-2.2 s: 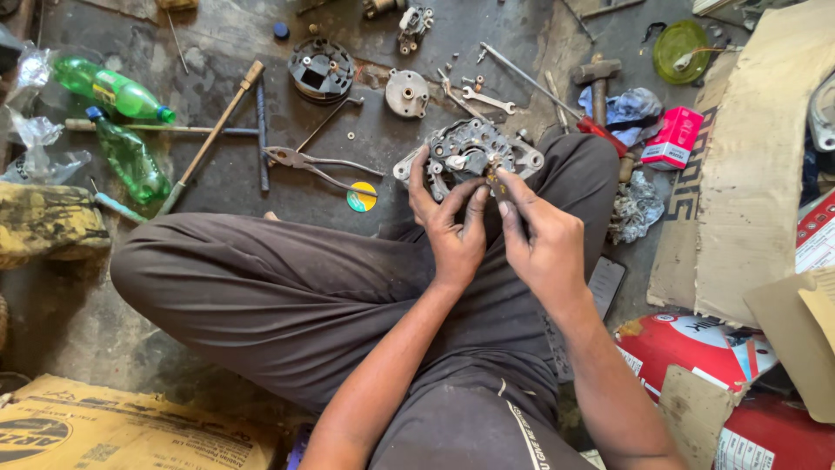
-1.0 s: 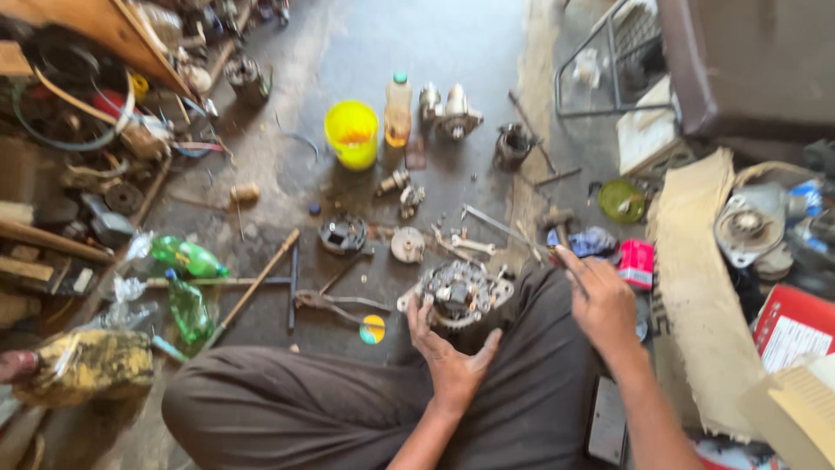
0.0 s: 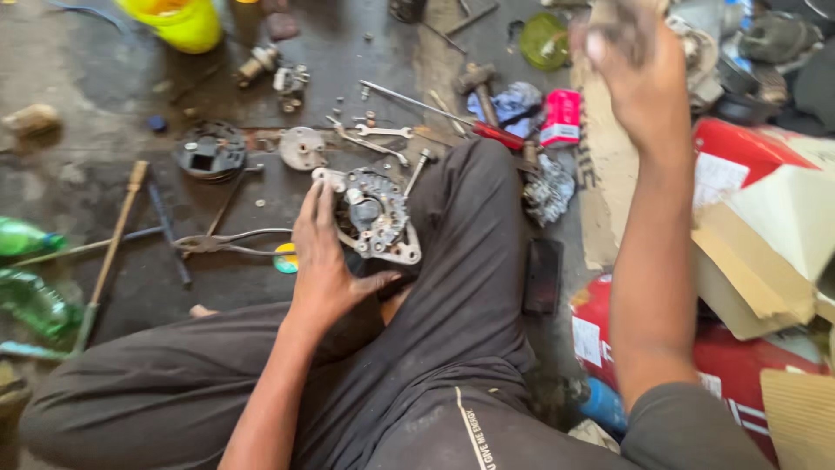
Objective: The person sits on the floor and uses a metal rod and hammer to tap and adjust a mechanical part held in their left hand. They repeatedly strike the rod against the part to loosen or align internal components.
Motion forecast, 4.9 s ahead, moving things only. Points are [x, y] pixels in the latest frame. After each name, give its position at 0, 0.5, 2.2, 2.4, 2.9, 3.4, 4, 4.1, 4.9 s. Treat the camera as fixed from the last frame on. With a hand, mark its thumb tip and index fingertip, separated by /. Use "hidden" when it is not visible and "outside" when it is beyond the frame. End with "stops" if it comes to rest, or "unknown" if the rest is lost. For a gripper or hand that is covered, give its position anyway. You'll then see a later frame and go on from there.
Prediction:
silver alternator: [369, 215] [383, 213] [364, 193] [363, 190] [358, 195] [371, 200] [388, 194] [388, 195] [395, 189]
T-handle socket wrench: hidden hidden hidden hidden [607, 127] [523, 219] [478, 240] [469, 252] [608, 223]
left hand: [399, 277]/[331, 182] [415, 266]/[341, 192] [400, 234]/[339, 164] [364, 255]/[354, 157] [374, 248]/[314, 163] [375, 253]/[339, 151] [404, 247]/[353, 157] [405, 245]/[352, 157] [409, 233]/[358, 155]
right hand: [589, 41]/[604, 7] [522, 269]/[574, 254] outside outside [778, 95]/[734, 91] [749, 198]/[671, 223] [672, 231]/[578, 260] [660, 256]/[570, 287] [767, 228]/[722, 241]

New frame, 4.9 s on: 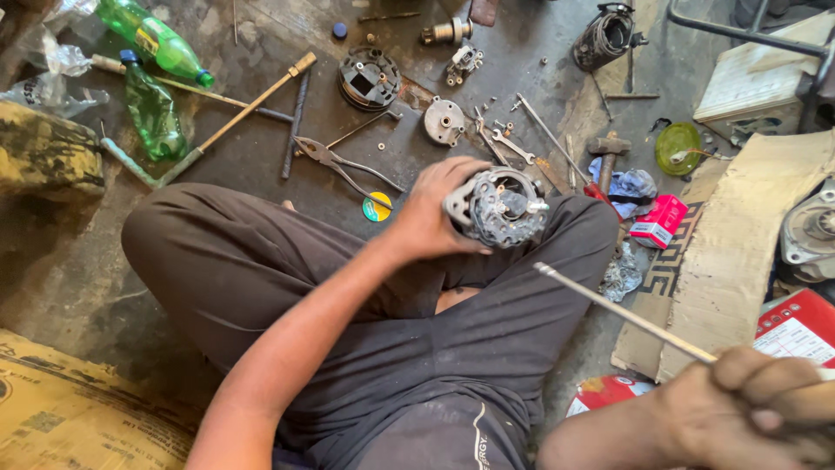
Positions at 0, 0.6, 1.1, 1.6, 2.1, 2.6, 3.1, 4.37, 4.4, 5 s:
silver alternator: [500, 208] [496, 204] [496, 208] [493, 213] [491, 216] [487, 218] [482, 207] [482, 195] [483, 193] [496, 186]
T-handle socket wrench: [678, 345] [667, 282] [651, 206] [636, 197] [688, 147] [651, 162] [623, 158] [663, 171] [654, 172] [682, 65]
left hand: [485, 252]/[488, 162] [512, 265]/[451, 164] [498, 255]/[485, 154] [461, 255]/[509, 167] [460, 253]/[503, 162] [455, 251]/[501, 164] [456, 239]/[491, 157] [453, 228]/[481, 151] [456, 230]/[486, 149] [481, 231]/[474, 129]
right hand: outside/[790, 421] outside/[774, 346] [832, 231]/[784, 201] [747, 243]/[745, 232] [744, 135]/[766, 98] [679, 131]/[713, 135] [646, 145]/[682, 137] [713, 200]/[694, 165] [713, 189]/[697, 153] [694, 111]/[745, 68]

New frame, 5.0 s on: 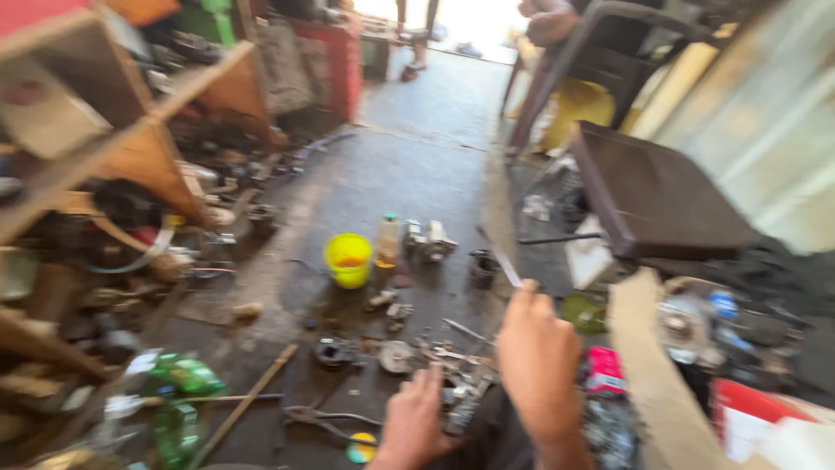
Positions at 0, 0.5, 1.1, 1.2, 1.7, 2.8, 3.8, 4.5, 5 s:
T-handle socket wrench: [506, 294] [487, 335] [485, 335] [489, 328] [492, 326] [506, 315] [484, 328] [472, 338] [480, 327]
left hand: [468, 441]/[431, 362] [455, 449]/[443, 363] [456, 447]/[448, 364] [456, 446]/[447, 362] [454, 445]/[447, 361] [461, 436]/[438, 358] [458, 441]/[446, 351] stops
right hand: [525, 312]/[535, 285] [508, 294]/[527, 290] [491, 305]/[505, 285] [475, 315]/[500, 283] [505, 295]/[496, 291] [509, 286]/[516, 255] [491, 277]/[514, 282] [478, 289]/[483, 279] [483, 293]/[492, 306]

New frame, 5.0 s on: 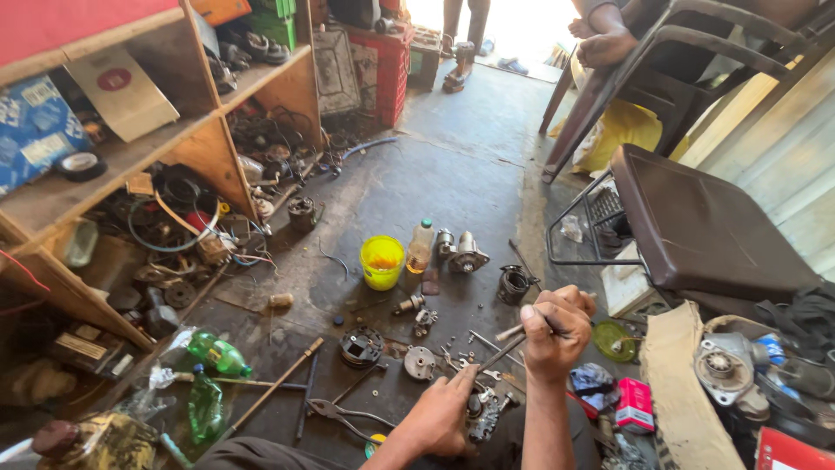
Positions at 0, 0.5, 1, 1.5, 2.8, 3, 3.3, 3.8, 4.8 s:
silver alternator: [481, 410] [478, 409] [485, 411] [479, 425] [480, 426] [473, 430] [476, 427] [474, 424] [478, 431]
T-handle socket wrench: [515, 343] [515, 340] [528, 329] [508, 357] [487, 355] [476, 366] [486, 357] [493, 344] [462, 378]
left hand: [472, 454]/[468, 361] [472, 452]/[471, 360] [506, 433]/[438, 377] [500, 461]/[441, 399] [497, 468]/[444, 395] outside/[444, 392] outside/[443, 391] [495, 467]/[441, 393] [529, 460]/[434, 420]
right hand: [523, 310]/[529, 324] [519, 314]/[528, 323] [539, 308]/[547, 300] [536, 309]/[556, 302] [465, 340]/[492, 320] [472, 338]/[491, 313] [484, 319]/[489, 330] [501, 309]/[506, 313] [485, 316]/[500, 311]

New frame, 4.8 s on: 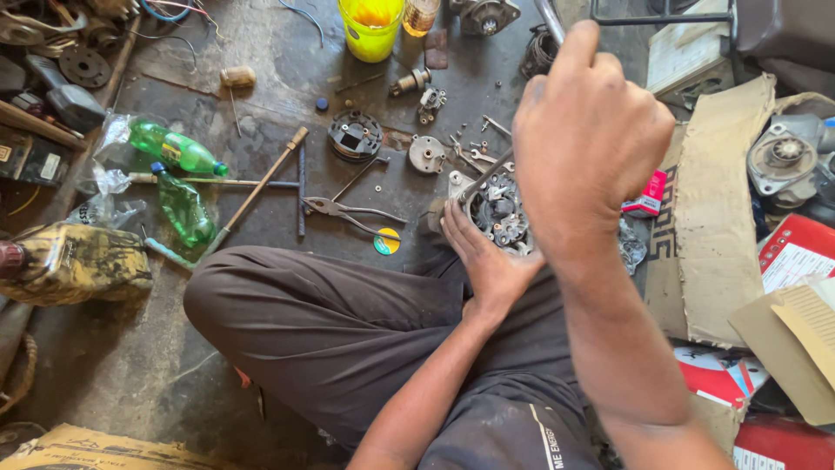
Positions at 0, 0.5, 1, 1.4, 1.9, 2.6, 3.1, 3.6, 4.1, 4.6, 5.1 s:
silver alternator: [497, 213] [497, 207] [483, 207] [454, 189] [488, 196] [494, 203] [498, 210] [499, 209] stops
T-handle socket wrench: [509, 157] [529, 131] [507, 106] [526, 122] [519, 138] [560, 143] [511, 186] [543, 202] [534, 210] [535, 213] [570, 206]
left hand: [547, 238]/[449, 203] [528, 239]/[446, 187] [529, 241]/[445, 176] [514, 221]/[441, 173] [514, 208]/[435, 156] [523, 265]/[434, 214] [478, 254]/[485, 160] [489, 246]/[477, 164] [488, 246]/[475, 165] [488, 245]/[473, 168] [500, 237]/[454, 182]
right hand: [554, 68]/[583, 57] [514, 92]/[551, 28] [533, 56]/[536, 100] [541, 84]/[528, 97] [539, 151]/[534, 131] [569, 138]/[581, 35] [544, 133]/[583, 123] [582, 184]/[595, 181] [534, 189]/[578, 160] [583, 188]/[579, 188] [613, 225]/[604, 208]

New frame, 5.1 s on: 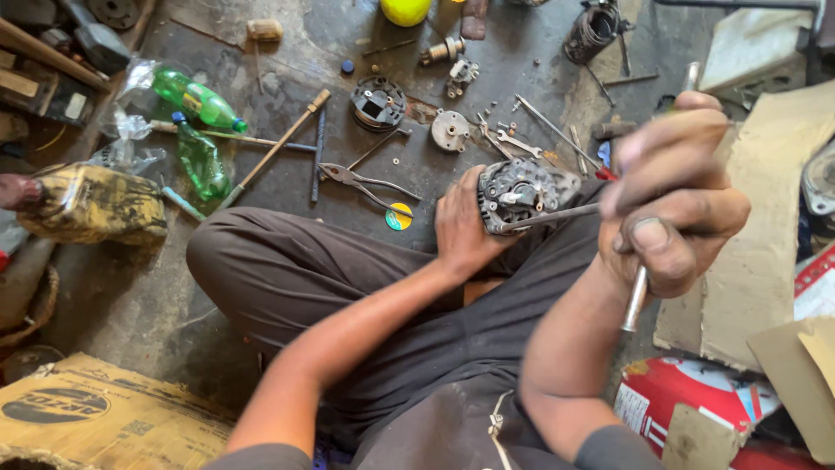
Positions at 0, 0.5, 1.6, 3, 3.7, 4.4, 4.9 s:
T-handle socket wrench: [594, 209] [640, 221] [617, 241] [651, 239] [618, 238] [637, 251] [632, 214]
left hand: [519, 228]/[478, 165] [494, 245]/[470, 174] [519, 228]/[491, 157] [533, 221]/[481, 168] [527, 227]/[483, 162] [516, 233]/[502, 152] [510, 235]/[508, 152]
right hand: [638, 237]/[632, 216] [699, 214]/[712, 173] [647, 230]/[676, 213] [724, 257]/[758, 179] [696, 276]/[715, 197] [750, 236]/[729, 191] [773, 167]/[731, 130]

